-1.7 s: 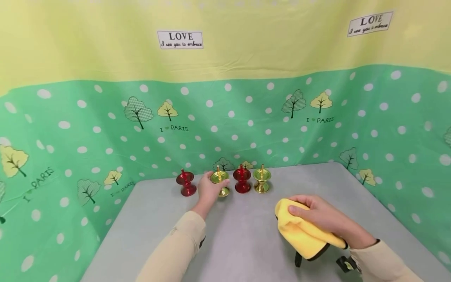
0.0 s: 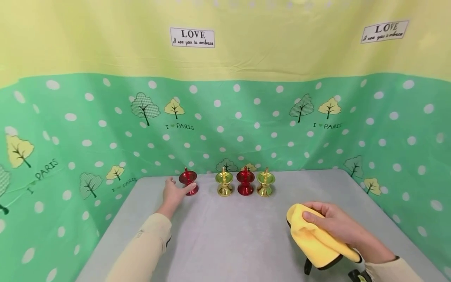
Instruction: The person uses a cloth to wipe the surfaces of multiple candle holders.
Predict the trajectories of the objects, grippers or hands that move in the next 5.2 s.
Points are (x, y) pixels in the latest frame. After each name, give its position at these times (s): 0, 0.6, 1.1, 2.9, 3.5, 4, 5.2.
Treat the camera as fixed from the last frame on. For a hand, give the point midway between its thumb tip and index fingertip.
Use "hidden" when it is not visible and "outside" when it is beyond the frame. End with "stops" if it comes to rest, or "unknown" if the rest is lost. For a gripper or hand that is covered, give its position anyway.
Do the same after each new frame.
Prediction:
red candle holder: (188, 181) (189, 182) (188, 188) (208, 208) (232, 224) (234, 231) (228, 226)
yellow cloth: (315, 237) (317, 240) (315, 238) (303, 216) (252, 224) (257, 231) (251, 228)
left hand: (178, 181) (182, 179) (188, 180) (215, 203) (237, 208) (238, 216) (232, 212)
right hand: (300, 215) (301, 216) (299, 213) (287, 199) (243, 218) (247, 227) (244, 226)

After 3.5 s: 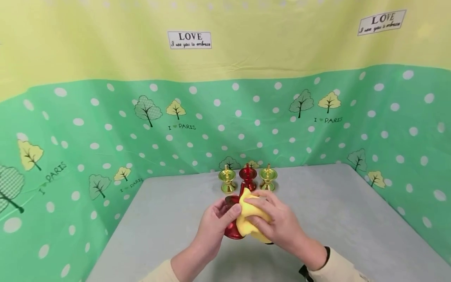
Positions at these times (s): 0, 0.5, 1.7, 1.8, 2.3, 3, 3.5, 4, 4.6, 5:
right hand: (243, 211) (247, 219) (243, 217) (243, 216) (244, 219) (248, 213) (247, 214) (247, 215) (247, 220) (254, 215)

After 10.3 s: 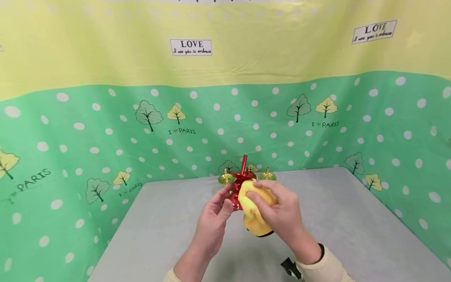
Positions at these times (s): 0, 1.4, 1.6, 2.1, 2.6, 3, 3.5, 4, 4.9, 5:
red candle holder: (240, 187) (240, 186) (240, 187) (241, 189) (240, 188) (239, 187) (239, 187) (241, 190) (233, 193) (231, 193)
yellow cloth: (256, 208) (261, 205) (260, 207) (260, 208) (258, 210) (255, 213) (255, 217) (264, 218) (254, 204) (251, 207)
right hand: (248, 192) (253, 189) (254, 189) (253, 191) (249, 197) (247, 199) (249, 200) (255, 197) (245, 213) (241, 217)

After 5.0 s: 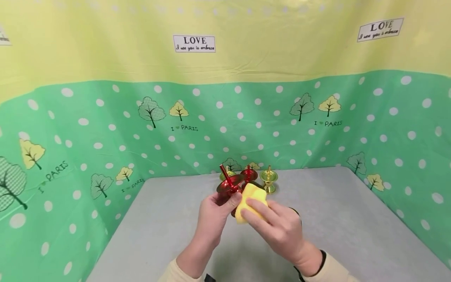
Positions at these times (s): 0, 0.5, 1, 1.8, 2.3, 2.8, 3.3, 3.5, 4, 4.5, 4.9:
red candle holder: (233, 191) (232, 193) (235, 194) (235, 198) (236, 200) (234, 194) (233, 195) (232, 195) (235, 200) (236, 201) (235, 196)
yellow cloth: (252, 204) (252, 211) (260, 220) (262, 226) (252, 219) (247, 213) (257, 226) (248, 226) (266, 236) (256, 225) (248, 216)
right hand: (242, 215) (243, 213) (246, 207) (249, 208) (245, 222) (239, 220) (244, 209) (241, 216) (246, 210) unknown

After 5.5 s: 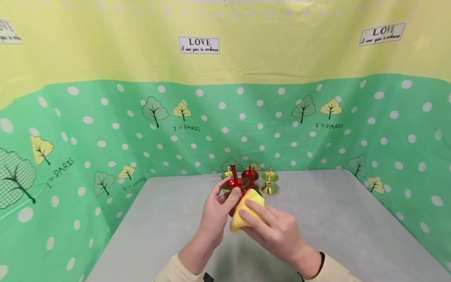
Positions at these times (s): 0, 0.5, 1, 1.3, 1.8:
red candle holder: (237, 192) (238, 194) (234, 201) (213, 191) (205, 185)
yellow cloth: (247, 211) (250, 212) (268, 232) (295, 230) (317, 210)
left hand: (233, 184) (236, 186) (231, 192) (210, 187) (202, 182)
right hand: (240, 219) (241, 219) (255, 223) (280, 217) (307, 196)

